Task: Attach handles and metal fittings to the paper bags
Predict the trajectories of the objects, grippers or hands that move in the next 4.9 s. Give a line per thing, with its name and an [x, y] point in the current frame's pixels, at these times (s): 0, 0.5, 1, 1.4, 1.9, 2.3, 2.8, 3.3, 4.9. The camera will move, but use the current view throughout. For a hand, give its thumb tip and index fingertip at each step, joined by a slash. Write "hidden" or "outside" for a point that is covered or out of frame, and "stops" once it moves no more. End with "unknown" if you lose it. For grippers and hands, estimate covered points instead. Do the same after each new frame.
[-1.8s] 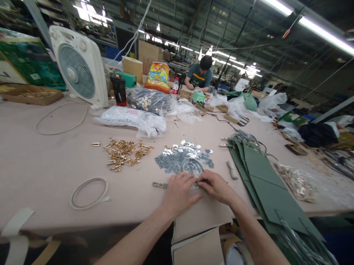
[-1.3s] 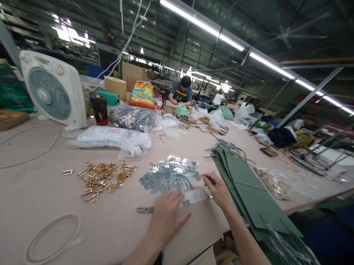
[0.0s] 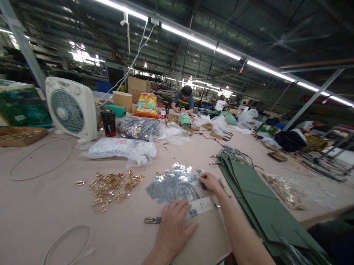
beige bag panel with green handle: [201, 234] [203, 235] [201, 243] [201, 244] [202, 241] [202, 242] [201, 242] [203, 242] hidden
small silver metal plate: [200, 177] [208, 173] [217, 205] [215, 206] [213, 206] [210, 207] [209, 206] [208, 207] hidden
left hand: [194, 225]/[192, 208] [194, 224]/[193, 208] [207, 220]/[208, 205] [213, 212]/[209, 209] [214, 212]/[210, 207] [215, 215]/[209, 208] [213, 215]/[208, 207] [205, 227]/[205, 214] unknown
right hand: [199, 179]/[200, 179] [208, 172]/[209, 173] [221, 205]/[220, 203] [220, 205]/[218, 205] [218, 204]/[216, 204] [214, 206]/[211, 206] [211, 205]/[210, 204] [213, 208]/[212, 207] unknown

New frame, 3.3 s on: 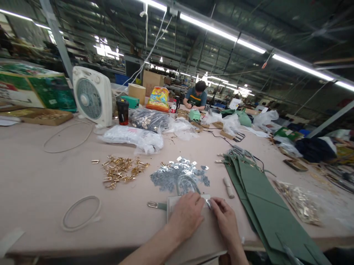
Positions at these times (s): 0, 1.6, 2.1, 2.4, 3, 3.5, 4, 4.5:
beige bag panel with green handle: [198, 232] hidden hidden hidden [203, 237] [204, 239] [201, 241] [199, 240]
small silver metal plate: hidden hidden hidden hidden [182, 212] [182, 211] [180, 210] [174, 211]

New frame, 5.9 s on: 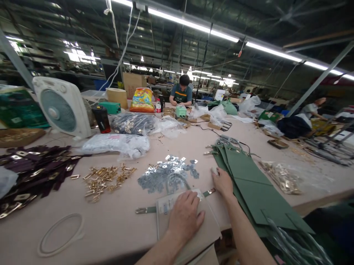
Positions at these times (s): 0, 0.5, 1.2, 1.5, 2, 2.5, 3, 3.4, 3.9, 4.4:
beige bag panel with green handle: [188, 226] [188, 225] [188, 223] [187, 224] [187, 226] [186, 226] [186, 228] [187, 227] [189, 231] [185, 234]
gray cylindrical hand tool: [217, 176] [216, 193] [210, 198] [205, 189] [202, 183] [202, 189] [206, 190] [210, 195] [214, 198] [202, 202]
left hand: [202, 213]/[202, 202] [204, 210]/[201, 199] [202, 210]/[201, 197] [203, 211]/[199, 196] [205, 212]/[197, 192] [204, 212]/[196, 193] [204, 213]/[195, 193] [204, 214]/[196, 194] [179, 205]/[184, 202] [181, 209]/[185, 208]
right hand: [213, 172]/[216, 169] [223, 182]/[219, 185] [215, 186]/[210, 195] [206, 178]/[204, 187] [204, 165]/[203, 175] [203, 172]/[202, 181] [208, 177]/[206, 188] [216, 183]/[213, 193] [227, 187]/[222, 194] [213, 190]/[204, 201]

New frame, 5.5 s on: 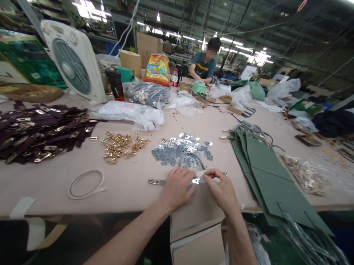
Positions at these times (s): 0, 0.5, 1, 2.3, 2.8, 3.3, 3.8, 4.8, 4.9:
beige bag panel with green handle: [196, 205] [197, 206] [194, 202] [201, 203] [207, 209] [206, 210] [202, 204] stops
gray cylindrical hand tool: hidden hidden [210, 188] [224, 191] [231, 181] [236, 174] stops
left hand: [194, 185]/[198, 180] [195, 184]/[198, 181] [194, 184]/[196, 180] [197, 185]/[199, 178] [200, 184]/[202, 183] [200, 180]/[200, 182] [193, 175]/[196, 178] [193, 181]/[200, 178] [194, 182]/[201, 179]
right hand: [206, 176]/[206, 179] [200, 179]/[202, 182] [223, 176]/[215, 186] [230, 168]/[226, 174] [225, 163]/[225, 160] [206, 186]/[202, 175] [201, 181]/[197, 174] [206, 185]/[200, 174] [206, 186]/[200, 176]

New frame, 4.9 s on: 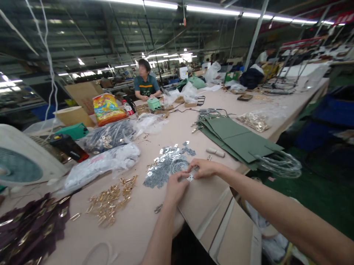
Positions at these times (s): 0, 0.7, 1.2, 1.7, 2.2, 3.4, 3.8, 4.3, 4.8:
beige bag panel with green handle: [202, 196] [204, 198] [203, 197] [201, 190] [196, 186] [189, 193] [190, 194] stops
gray cylindrical hand tool: [216, 152] [216, 152] [216, 152] [216, 152] [211, 150] [195, 174] [196, 169] [188, 168] [193, 170]
right hand: [196, 179]/[188, 175] [198, 179]/[189, 175] [196, 178]/[189, 173] [194, 170]/[189, 165] [203, 149]/[205, 145] [187, 163]/[188, 172] [186, 155]/[188, 164] [176, 157]/[181, 165] [183, 160]/[186, 169]

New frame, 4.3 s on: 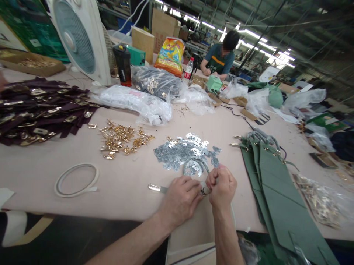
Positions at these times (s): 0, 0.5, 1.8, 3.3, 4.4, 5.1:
beige bag panel with green handle: [198, 220] [199, 221] [200, 224] [199, 225] [209, 225] [227, 230]
gray cylindrical hand tool: [213, 183] [218, 193] [213, 204] [216, 195] [274, 236] [225, 220]
left hand: [203, 196]/[204, 191] [204, 202]/[205, 191] [203, 204]/[203, 190] [205, 208]/[203, 192] [179, 199]/[186, 181] [203, 200]/[212, 190]
right hand: [220, 166]/[216, 180] [229, 181]/[223, 194] [226, 196]/[220, 209] [227, 187]/[222, 202] [308, 244]/[298, 248] [253, 221]/[242, 232]

